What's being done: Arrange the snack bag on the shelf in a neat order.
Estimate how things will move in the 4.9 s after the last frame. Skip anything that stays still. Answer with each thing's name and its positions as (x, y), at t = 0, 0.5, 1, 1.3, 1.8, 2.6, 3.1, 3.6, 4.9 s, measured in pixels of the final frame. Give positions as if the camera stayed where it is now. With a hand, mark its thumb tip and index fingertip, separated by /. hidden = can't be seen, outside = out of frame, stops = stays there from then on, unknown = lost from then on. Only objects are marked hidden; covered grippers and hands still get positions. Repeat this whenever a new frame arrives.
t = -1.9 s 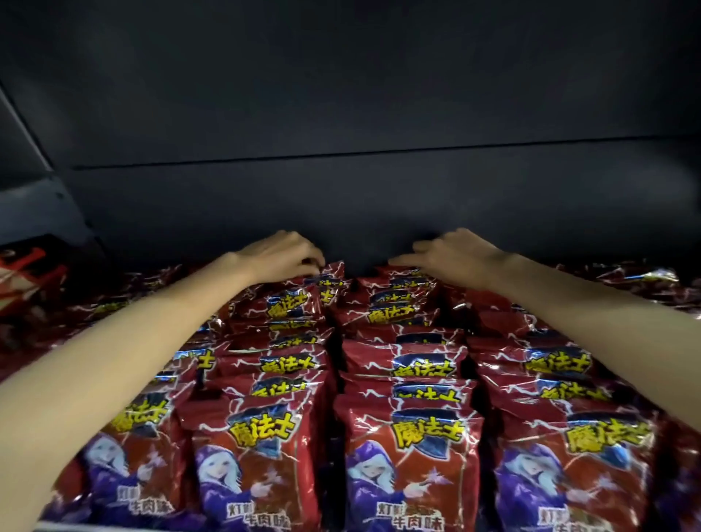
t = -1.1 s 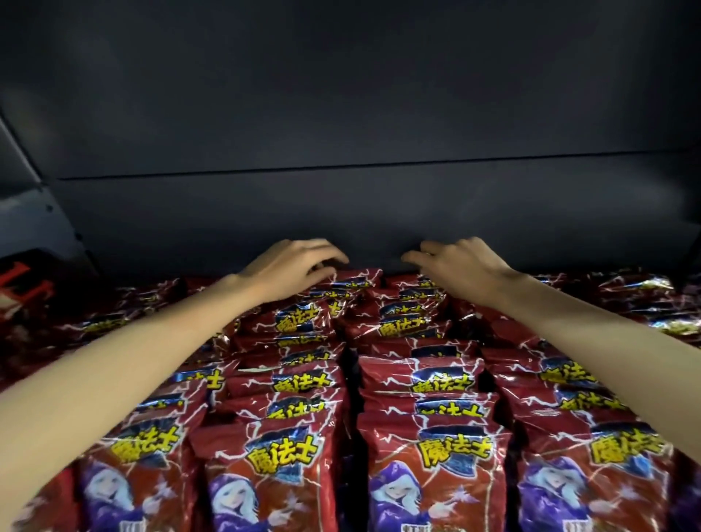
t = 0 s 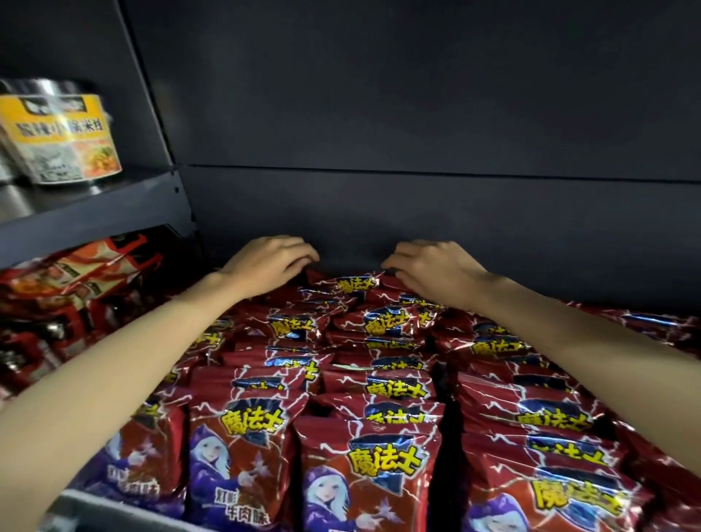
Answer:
dark red snack bag: hidden (248, 281) (269, 276) (279, 277) (271, 275) (271, 275) (271, 275) (271, 275) hidden
left hand: (307, 261)/(316, 255) (256, 269)/(264, 263) (283, 277)/(285, 265) (293, 273)/(294, 262) (244, 276)/(253, 271) (252, 287)/(256, 283) (269, 298)/(291, 281) (271, 293)/(303, 268) (358, 292)/(363, 283)
right hand: (397, 269)/(382, 261) (344, 276)/(327, 264) (359, 274)/(341, 270) (361, 271)/(337, 267) (336, 272)/(331, 268) (323, 284)/(309, 279) (343, 283)/(329, 277) (331, 287)/(317, 269) (421, 292)/(388, 273)

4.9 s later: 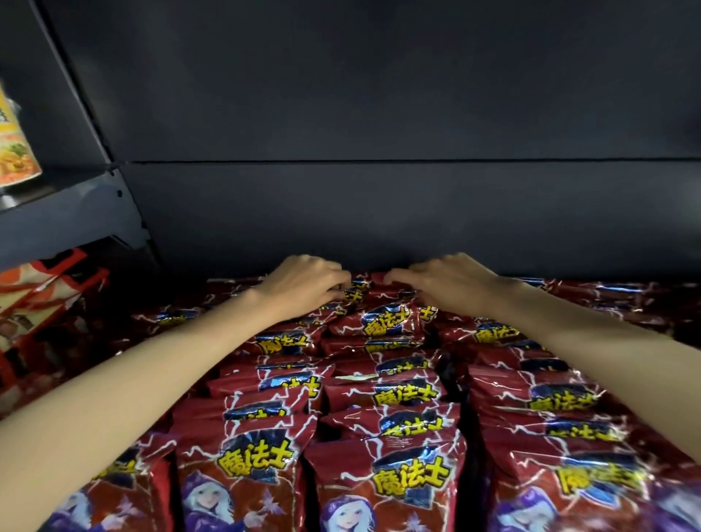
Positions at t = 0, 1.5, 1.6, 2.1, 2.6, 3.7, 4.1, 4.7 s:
left hand: (348, 292)/(351, 281) (436, 296)/(439, 288) (443, 295)/(443, 289) (457, 287)/(446, 277) (561, 298)/(570, 289) (571, 298)/(561, 294) (558, 293)/(557, 290) (648, 281)/(653, 269)
right hand: (413, 286)/(378, 269) (503, 287)/(498, 289) (505, 286)/(503, 290) (577, 274)/(565, 267) (636, 296)/(613, 293) (637, 284)/(628, 279) (632, 299)/(638, 301) outside

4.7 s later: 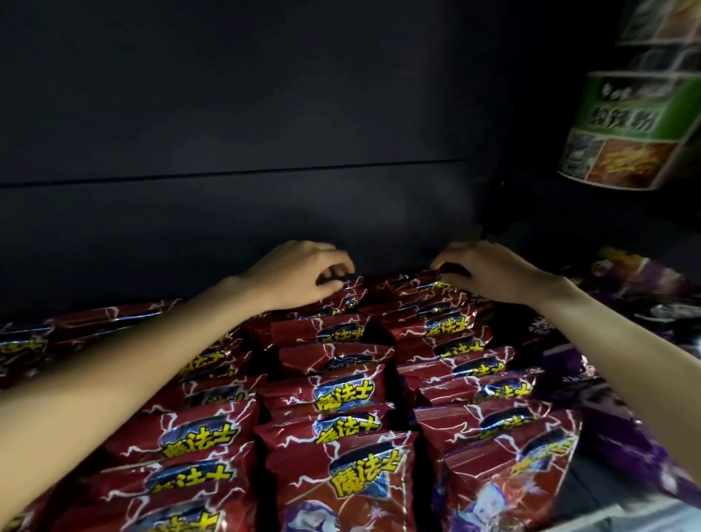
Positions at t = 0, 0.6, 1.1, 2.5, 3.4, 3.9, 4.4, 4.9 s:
dark red snack bag: (407, 284) (405, 287) (399, 288) (382, 289) (382, 289) (382, 289) hidden hidden
left hand: (344, 282)/(354, 269) (376, 299)/(376, 287) (372, 281)/(370, 272) (340, 311)/(349, 301) (334, 320)/(349, 290) (333, 317)/(348, 287) (287, 283)/(306, 270) (184, 339)/(199, 323)
right hand: (439, 276)/(429, 265) (423, 281)/(424, 268) (417, 288)/(425, 277) (412, 289)/(412, 281) (401, 307)/(389, 283) (395, 307)/(398, 291) (373, 287)/(365, 276) (252, 317)/(246, 311)

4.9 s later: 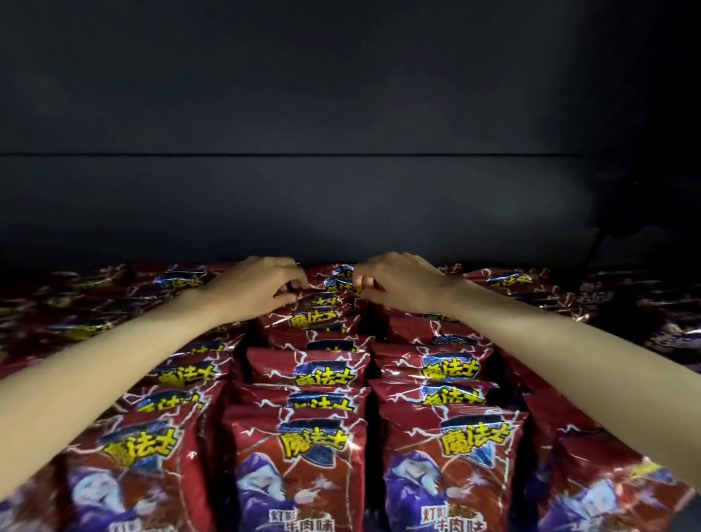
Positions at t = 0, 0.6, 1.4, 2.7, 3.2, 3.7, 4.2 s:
left hand: (302, 297)/(313, 286) (330, 297)/(343, 275) (207, 301)/(216, 288) (138, 299)/(150, 288) (120, 304)/(136, 289) (97, 289)/(116, 276) (62, 311)/(82, 291)
right hand: (359, 287)/(353, 281) (360, 289)/(360, 276) (303, 278)/(296, 277) (230, 269)/(223, 272) (180, 281)/(184, 284) (197, 283)/(197, 281) (143, 299)/(113, 277)

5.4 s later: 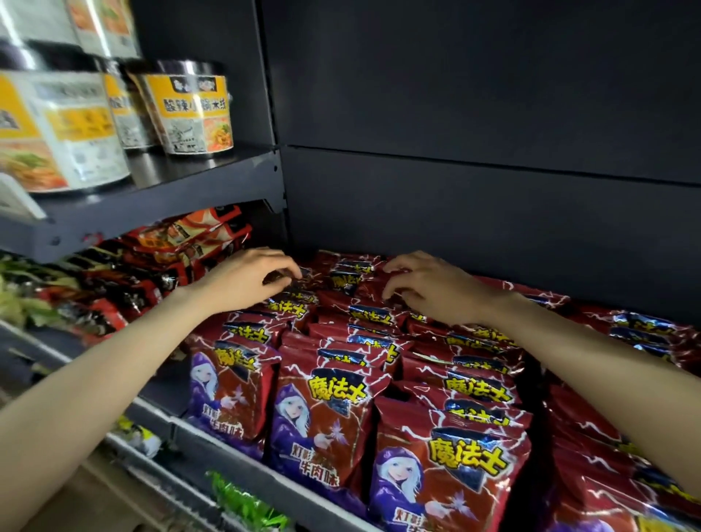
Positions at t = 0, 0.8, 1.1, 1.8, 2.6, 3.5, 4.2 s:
left hand: (290, 281)/(301, 275) (296, 279)/(300, 277) (304, 282)/(317, 272) (332, 291)/(339, 275) (365, 285)/(380, 279) (443, 301)/(453, 293) (481, 326)/(492, 307)
right hand: (402, 291)/(382, 296) (377, 301)/(379, 288) (384, 297)/(374, 281) (395, 302)/(394, 290) (425, 324)/(420, 289) (515, 344)/(518, 320) (528, 345)/(547, 325)

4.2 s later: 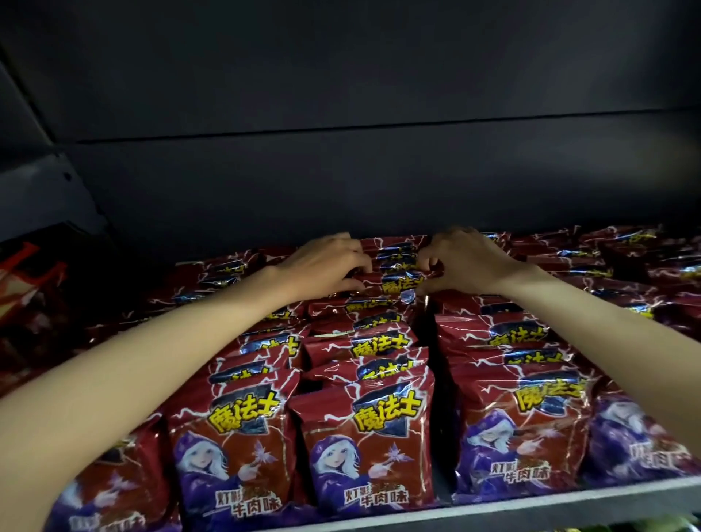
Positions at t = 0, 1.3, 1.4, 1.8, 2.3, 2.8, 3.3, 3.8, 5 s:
left hand: (370, 285)/(374, 264) (453, 291)/(461, 269) (453, 291)/(460, 271) (456, 290)/(460, 267) (463, 290)/(467, 261) (498, 260)/(496, 248) (526, 274)/(529, 271) (535, 269)/(523, 273) (626, 256)/(630, 247)
right hand: (411, 287)/(420, 265) (497, 290)/(477, 266) (494, 291)/(477, 269) (492, 291)/(494, 275) (512, 282)/(492, 256) (588, 273)/(575, 254) (584, 268)/(571, 253) (605, 262)/(596, 243) (668, 254)/(668, 250)

